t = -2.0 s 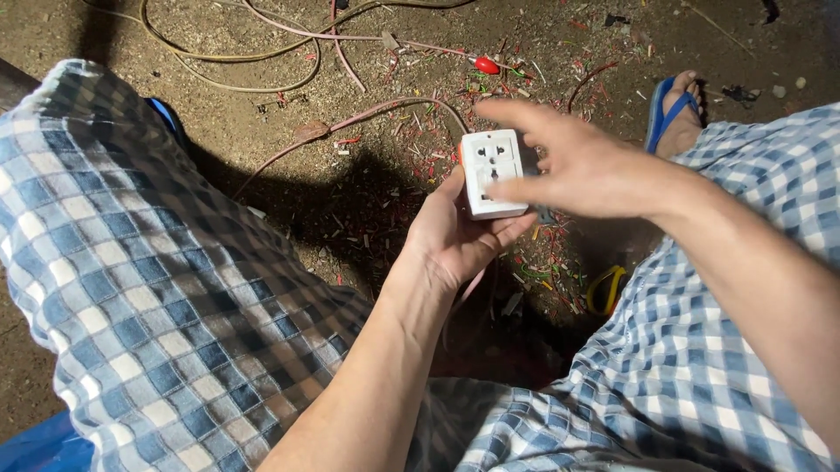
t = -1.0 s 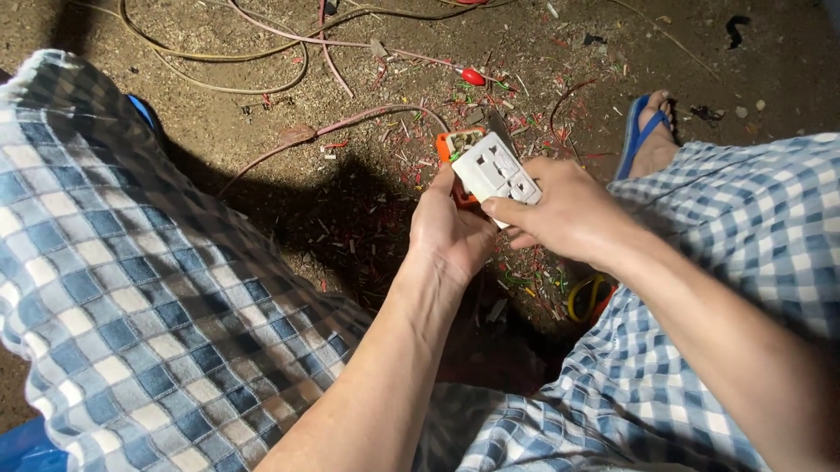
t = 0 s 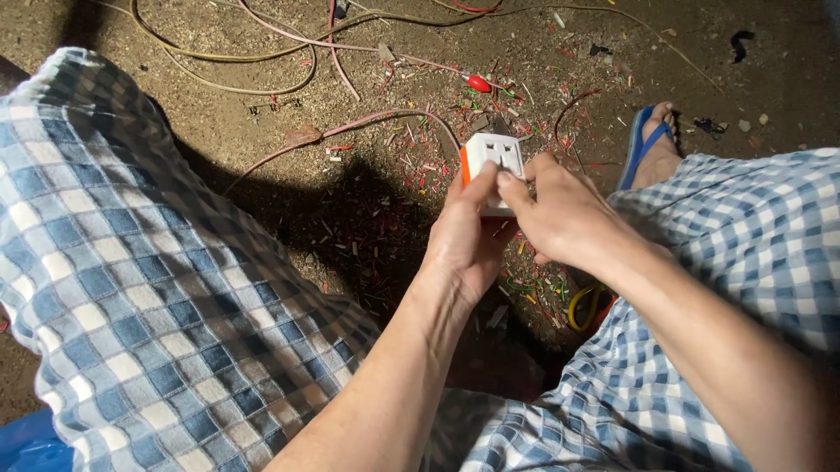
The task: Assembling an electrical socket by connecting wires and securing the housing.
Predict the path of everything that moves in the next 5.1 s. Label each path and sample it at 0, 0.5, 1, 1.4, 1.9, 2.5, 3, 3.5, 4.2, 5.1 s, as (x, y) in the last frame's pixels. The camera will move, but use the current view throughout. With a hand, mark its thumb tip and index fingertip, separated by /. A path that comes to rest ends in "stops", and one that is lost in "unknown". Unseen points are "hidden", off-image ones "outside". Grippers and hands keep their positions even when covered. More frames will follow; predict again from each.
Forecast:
white socket cover: (495, 170) (519, 173) (493, 148) (490, 140) (492, 149) (511, 154) (533, 151) (489, 148) (494, 149) (507, 153)
orange socket base: (466, 168) (488, 161) (514, 161) (505, 159) (505, 168) (521, 184) (551, 177) hidden hidden (481, 141)
pink power cable: (409, 111) (418, 115) (423, 114) (444, 111) (463, 109) (480, 100) (491, 108) (450, 107) (442, 107) (433, 111)
left hand: (484, 162)/(478, 153) (501, 165)/(491, 157) (464, 146)/(492, 158) (466, 138)/(486, 153) (465, 138)/(481, 152) (496, 134)/(488, 155) (520, 159)/(504, 175) (480, 166)/(466, 172) (473, 169)/(472, 171) (499, 177)/(470, 164)
right hand: (504, 182)/(529, 180) (516, 143)/(506, 158) (548, 106)/(497, 122) (544, 123)/(496, 127) (542, 147)/(500, 143) (536, 110)/(512, 133) (567, 109)/(527, 109) (507, 137)/(483, 146) (511, 147)/(485, 150) (526, 165)/(494, 157)

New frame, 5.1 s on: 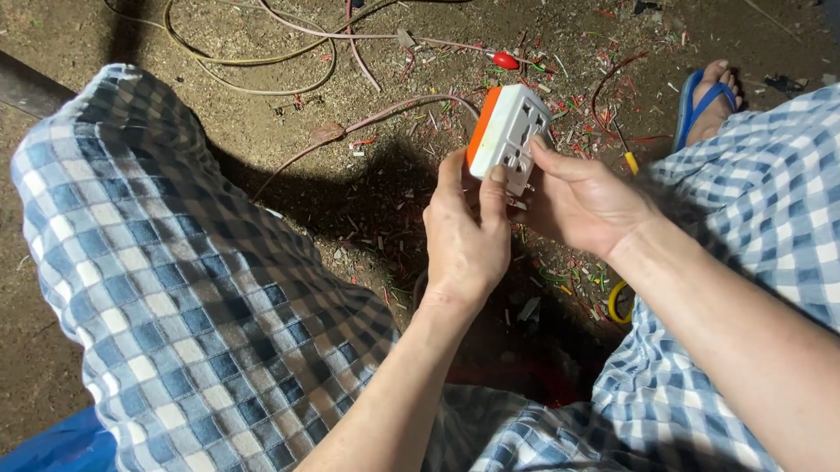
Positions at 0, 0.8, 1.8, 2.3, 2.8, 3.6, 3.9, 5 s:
white socket cover: (513, 136) (495, 163) (478, 184) (473, 190) (499, 169) (493, 138) (498, 134) (491, 191)
orange socket base: (483, 126) (489, 118) (487, 200) (485, 234) (491, 205) (484, 180) (462, 139) (456, 161)
left hand: (498, 166)/(473, 152) (483, 173)/(467, 135) (462, 157)/(455, 161) (455, 161)/(450, 179) (459, 190)/(458, 184) (493, 180)/(461, 147) (493, 169)/(454, 151) (495, 175)/(461, 159)
right hand: (537, 148)/(505, 141) (503, 170)/(491, 136) (492, 177)/(481, 174) (482, 173)/(481, 189) (513, 150)/(513, 172) (507, 118)/(505, 136) (513, 128)/(498, 138) (523, 194)/(491, 188)

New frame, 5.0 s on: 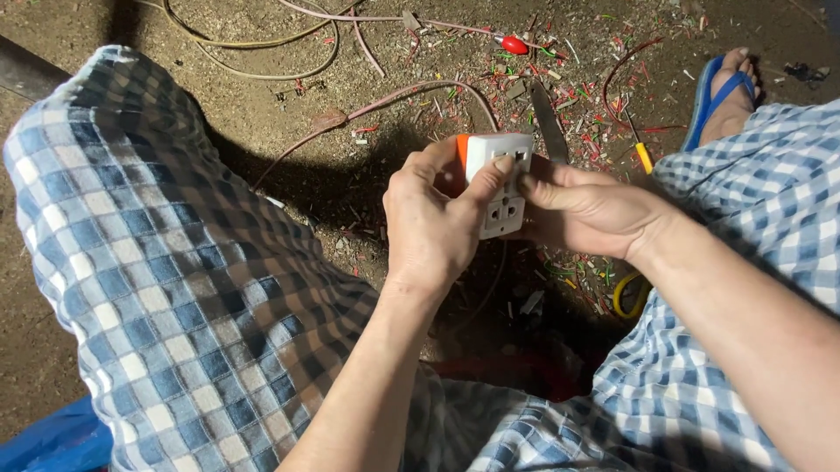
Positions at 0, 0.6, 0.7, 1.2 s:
white socket cover: (499, 184) (502, 177) (498, 181) (481, 196)
orange socket base: (463, 152) (463, 184) (461, 187) hidden
pink power cable: (430, 85) (448, 84) stops
left hand: (504, 166)/(468, 150) (471, 139)/(478, 144) (457, 141)/(479, 158) (438, 153)/(452, 186)
right hand: (532, 187)/(498, 179) (528, 183)/(496, 162) (522, 185)/(491, 166) (489, 178)/(483, 189)

